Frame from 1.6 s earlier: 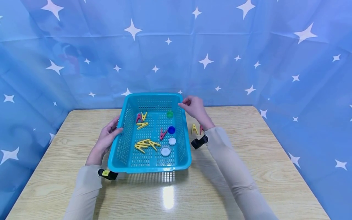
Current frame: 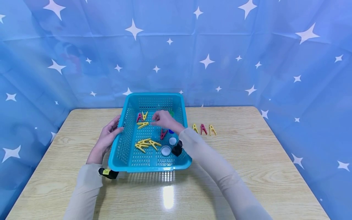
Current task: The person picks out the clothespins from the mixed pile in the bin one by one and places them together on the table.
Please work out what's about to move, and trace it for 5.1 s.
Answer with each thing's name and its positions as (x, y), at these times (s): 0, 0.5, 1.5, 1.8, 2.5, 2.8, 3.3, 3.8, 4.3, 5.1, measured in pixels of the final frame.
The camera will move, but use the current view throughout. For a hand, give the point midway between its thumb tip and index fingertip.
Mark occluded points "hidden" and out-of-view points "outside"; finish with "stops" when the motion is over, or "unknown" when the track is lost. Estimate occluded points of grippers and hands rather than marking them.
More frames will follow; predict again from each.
yellow clothespin: (155, 145) (155, 145) (154, 142) (149, 138) (148, 136) (149, 135) (147, 128) (152, 120) (158, 116) (176, 110)
right hand: (156, 123) (153, 135) (154, 139) (151, 135) (152, 136) (153, 134) (151, 129) (153, 119) (159, 116) (177, 110)

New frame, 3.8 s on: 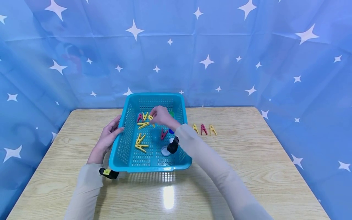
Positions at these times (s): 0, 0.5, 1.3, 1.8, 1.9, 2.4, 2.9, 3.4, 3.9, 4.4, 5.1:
yellow clothespin: (152, 120) (158, 116) (176, 111) (194, 109) (199, 111) (212, 117) (218, 121) (220, 126) (221, 128) stops
right hand: (153, 120) (159, 116) (178, 111) (197, 111) (201, 111) (214, 117) (221, 121) (223, 126) (224, 128) (224, 127) (210, 107)

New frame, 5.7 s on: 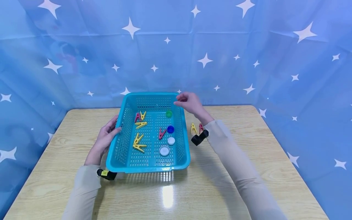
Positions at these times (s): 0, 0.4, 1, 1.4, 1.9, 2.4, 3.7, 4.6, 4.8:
yellow clothespin: (138, 139) (138, 139) (138, 139) (138, 139) (138, 139) (137, 139) (138, 136) (151, 115) (156, 113)
right hand: (179, 101) (161, 106) (145, 113) (139, 121) (140, 131) (142, 135) (144, 135) (157, 116) (162, 115)

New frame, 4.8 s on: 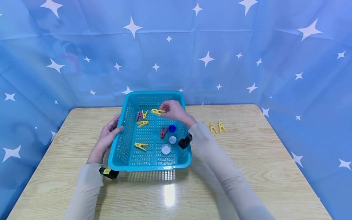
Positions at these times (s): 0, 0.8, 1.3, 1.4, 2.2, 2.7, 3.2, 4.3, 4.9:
yellow clothespin: (158, 112) (182, 111) (199, 116) (200, 118) (200, 134) (199, 138) stops
right hand: (164, 114) (188, 113) (205, 118) (206, 121) (207, 137) (205, 140) (203, 143) (203, 135) (194, 117)

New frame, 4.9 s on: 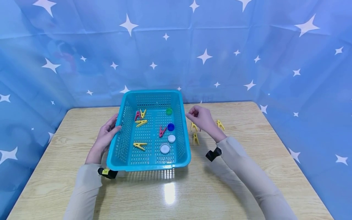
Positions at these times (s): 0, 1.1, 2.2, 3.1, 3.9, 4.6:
yellow clothespin: (140, 145) (140, 145) (140, 145) (139, 145) (137, 140) (139, 130)
right hand: (192, 115) (149, 118) (139, 139) (143, 146) (142, 142) (143, 132)

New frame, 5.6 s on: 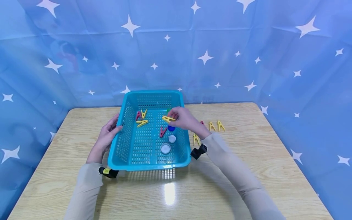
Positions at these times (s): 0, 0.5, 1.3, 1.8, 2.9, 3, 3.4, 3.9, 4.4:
yellow clothespin: (169, 120) (188, 121) (206, 133) (206, 138) stops
right hand: (172, 121) (192, 123) (210, 134) (211, 139) (209, 139) (209, 139) (209, 136) (205, 122) (190, 112)

